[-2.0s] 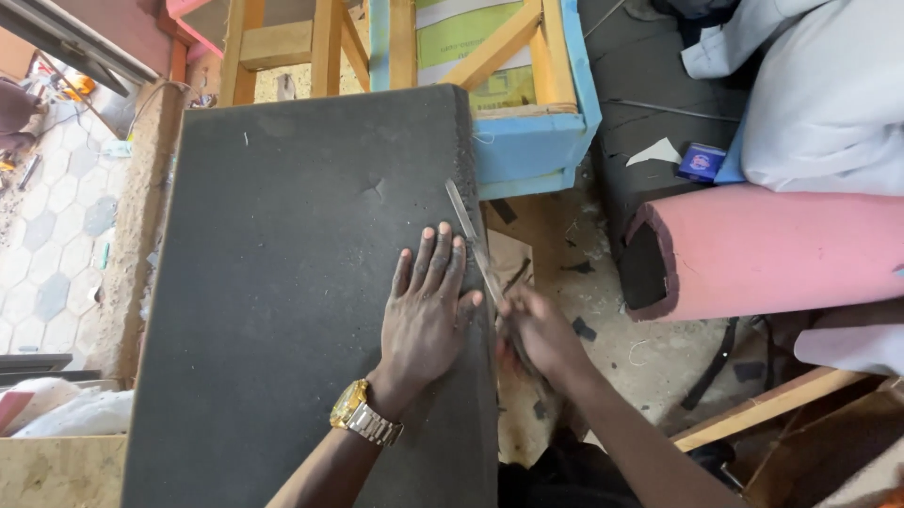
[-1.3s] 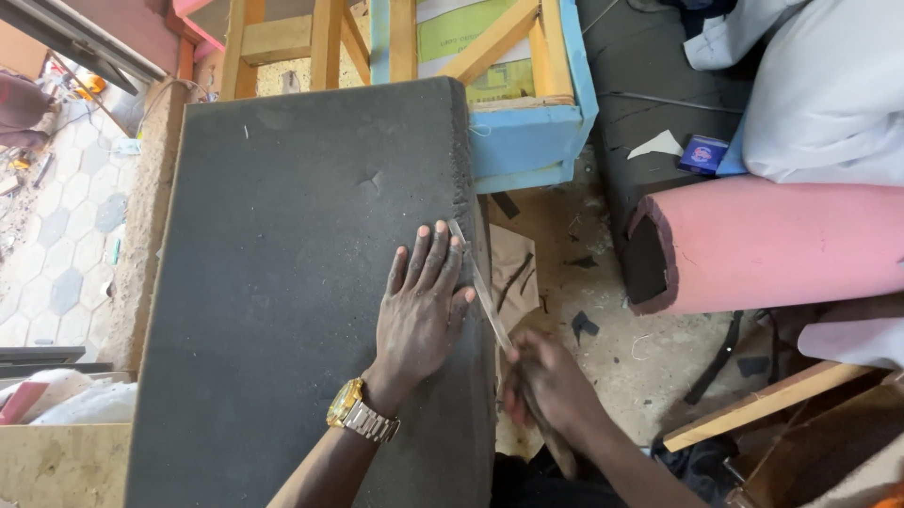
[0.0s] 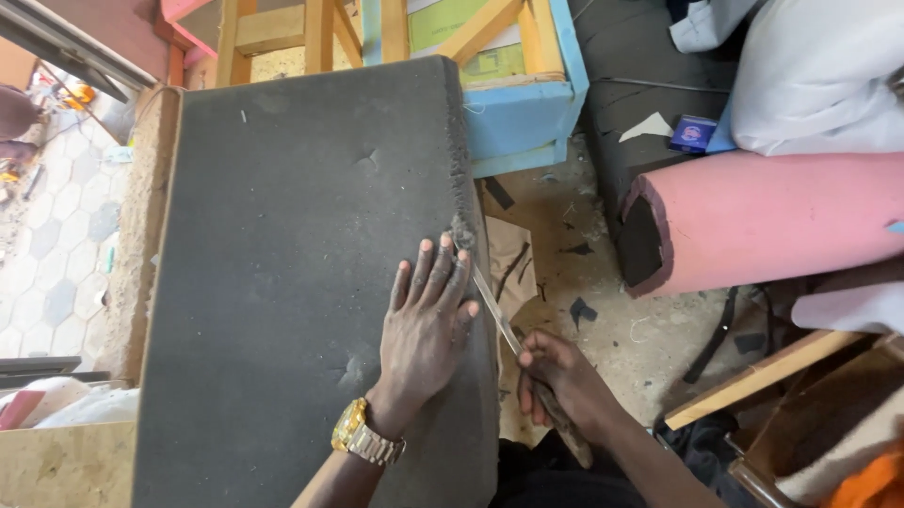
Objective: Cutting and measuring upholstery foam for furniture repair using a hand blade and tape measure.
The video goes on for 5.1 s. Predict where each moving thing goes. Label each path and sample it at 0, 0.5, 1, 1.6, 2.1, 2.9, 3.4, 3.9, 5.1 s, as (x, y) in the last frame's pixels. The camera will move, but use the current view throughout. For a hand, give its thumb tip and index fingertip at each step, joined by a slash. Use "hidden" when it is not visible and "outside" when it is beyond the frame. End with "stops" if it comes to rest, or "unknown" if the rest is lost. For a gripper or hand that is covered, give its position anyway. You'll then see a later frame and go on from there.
long metal hand blade with wrapped handle: (514, 343) (493, 321) (488, 327) (518, 394) (509, 388) (510, 324) (516, 299) (511, 264) (515, 293)
left hand: (479, 304)/(463, 254) (476, 325)/(462, 274) (471, 328)/(462, 278) (471, 330)/(475, 285) (479, 383)/(477, 335) (449, 372)/(394, 320) (458, 376)/(424, 322) (461, 377)/(433, 324) (458, 374)/(433, 322)
right hand: (520, 358)/(513, 366) (506, 336)/(496, 346) (496, 333)/(491, 331) (521, 405)/(535, 424) (522, 407)/(515, 417) (544, 369)/(544, 344) (556, 310)/(525, 295) (520, 267)/(514, 255) (539, 309)/(517, 293)

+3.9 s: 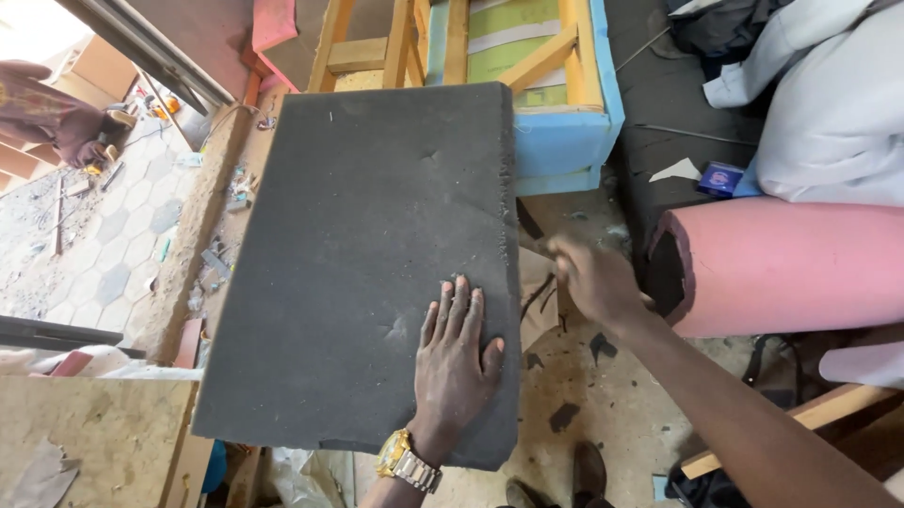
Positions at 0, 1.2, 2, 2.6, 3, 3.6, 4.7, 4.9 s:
long metal hand blade with wrapped handle: (548, 255) (550, 280) (520, 320) (524, 299) (542, 343) (522, 302) (525, 331) (535, 384)
left hand: (498, 336)/(478, 290) (495, 334)/(477, 289) (494, 337)/(476, 294) (499, 339)/(488, 296) (510, 345)/(500, 299) (522, 352)/(500, 300) stops
right hand: (557, 257)/(552, 249) (570, 296)/(552, 280) (554, 333)/(547, 335) (533, 312)/(525, 306) (550, 342)/(542, 361) (527, 307)/(522, 324) (533, 342)/(522, 343) (548, 400)/(533, 400)

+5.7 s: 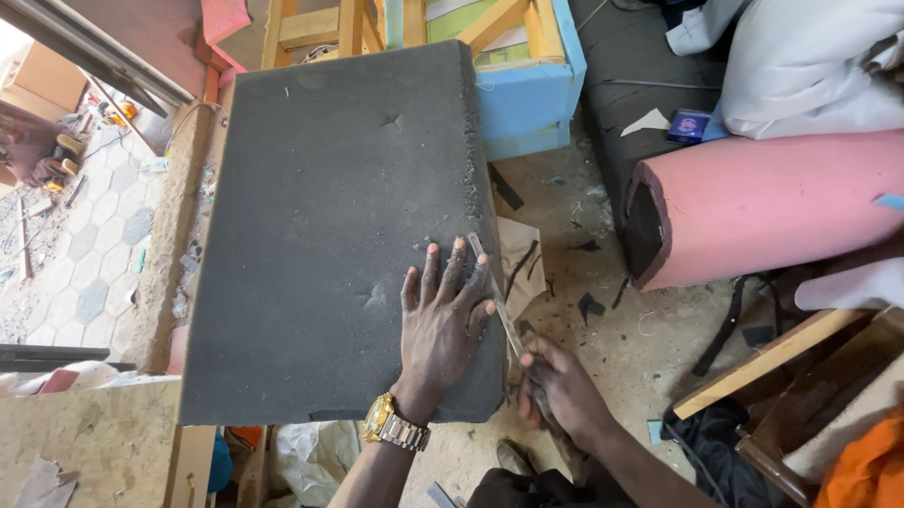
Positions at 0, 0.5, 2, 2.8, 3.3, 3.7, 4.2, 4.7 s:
long metal hand blade with wrapped handle: (516, 341) (505, 320) (519, 387) (507, 434) (495, 403) (491, 419) (481, 422) (476, 470)
left hand: (493, 306)/(485, 257) (494, 329)/(485, 280) (487, 368)/(488, 325) (477, 384)/(476, 343) (469, 393)/(477, 365) (467, 399)/(473, 375) (464, 406)/(468, 384) (442, 414)/(450, 392)
right hand: (520, 354)/(521, 372) (517, 328)/(504, 341) (532, 415)/(520, 421) (513, 449)/(501, 459) (506, 425)/(491, 439) (502, 433)/(485, 448) (492, 431)/(476, 443) (478, 488)/(473, 500)

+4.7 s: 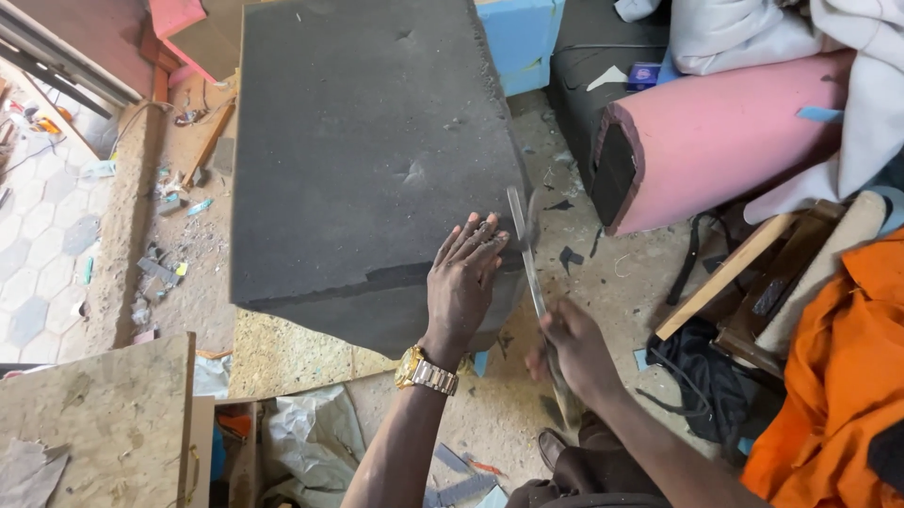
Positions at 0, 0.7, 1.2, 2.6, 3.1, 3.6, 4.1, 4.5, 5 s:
long metal hand blade with wrapped handle: (538, 299) (527, 272) (521, 297) (515, 344) (478, 297) (316, 263) (270, 282) (261, 282) (290, 285)
left hand: (501, 257)/(507, 234) (491, 261)/(502, 237) (474, 263)/(456, 232) (346, 286)/(332, 262) (283, 314)/(254, 322) (226, 311)/(246, 319) (231, 302)/(254, 312) (231, 303)/(257, 311) (237, 311)/(262, 316)
right hand: (544, 308)/(536, 331) (536, 285)/(520, 298) (529, 316)/(520, 330) (523, 358)/(524, 367) (518, 314)/(492, 307) (334, 258)/(339, 269) (293, 271)/(309, 274) (284, 275)/(297, 279) (314, 275)/(329, 282)

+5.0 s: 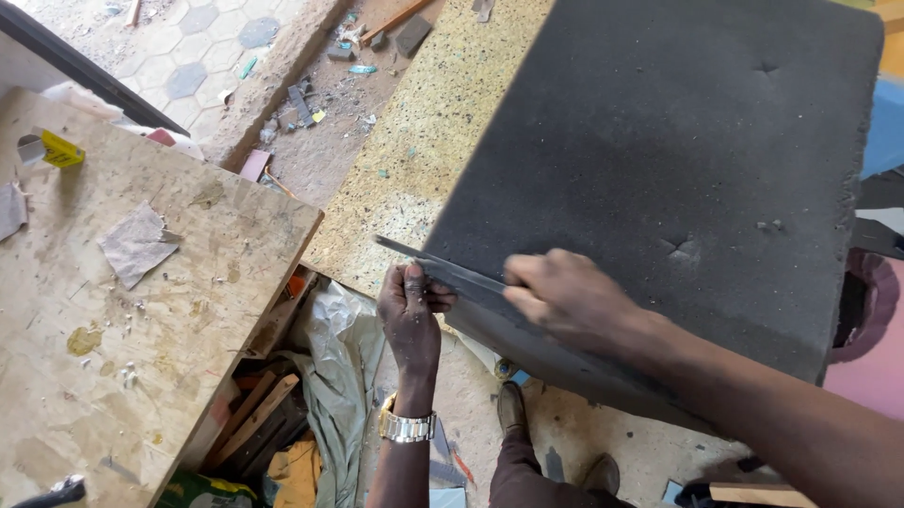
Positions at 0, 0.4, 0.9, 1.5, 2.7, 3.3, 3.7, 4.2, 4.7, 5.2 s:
long metal hand blade with wrapped handle: (483, 281) (563, 316) (583, 334) (593, 333) (588, 333) (596, 337) (451, 266) (510, 298) (531, 310) (616, 359)
thin black foam strip: (441, 275) (440, 275) (442, 285) (448, 296) (496, 319) hidden hidden hidden hidden hidden
left hand: (413, 265)/(429, 282) (406, 265)/(423, 283) (403, 274)/(423, 286) (404, 287)/(418, 296) (526, 329)/(541, 350) (382, 363)/(358, 359) (416, 260)/(413, 260) (414, 266)/(418, 274) (410, 280)/(416, 283) (407, 292)/(406, 294)
right hand: (514, 289)/(524, 306) (594, 334)/(607, 345) (629, 359)/(631, 362) (626, 352)/(636, 358) (619, 344)/(629, 356) (647, 373)/(631, 352) (473, 267)/(484, 283) (544, 315)/(559, 325) (567, 332)/(582, 334) (657, 392)/(658, 379)

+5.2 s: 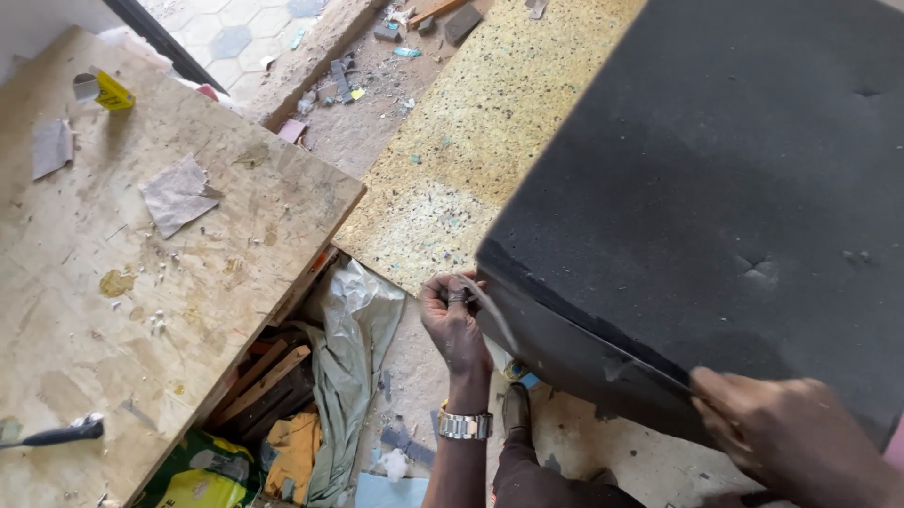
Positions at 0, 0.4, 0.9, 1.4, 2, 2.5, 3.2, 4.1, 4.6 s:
long metal hand blade with wrapped handle: (664, 375) (537, 279) (588, 325) (686, 372) (635, 345) (553, 278) (577, 291) (619, 321) (642, 340)
left hand: (456, 278)/(455, 281) (470, 265)/(468, 256) (480, 264)/(478, 271) (466, 294)/(474, 296) (569, 320)/(561, 321) (527, 281)/(521, 288) (520, 280)/(516, 286) (532, 289)/(528, 298) (538, 290)/(527, 303)
right hand: (706, 415)/(708, 402) (564, 296)/(575, 312) (623, 354)/(639, 372) (721, 404)/(738, 403) (680, 372)/(680, 375) (587, 279)/(597, 303) (619, 303)/(622, 316) (661, 349)/(670, 355) (686, 367)/(698, 379)

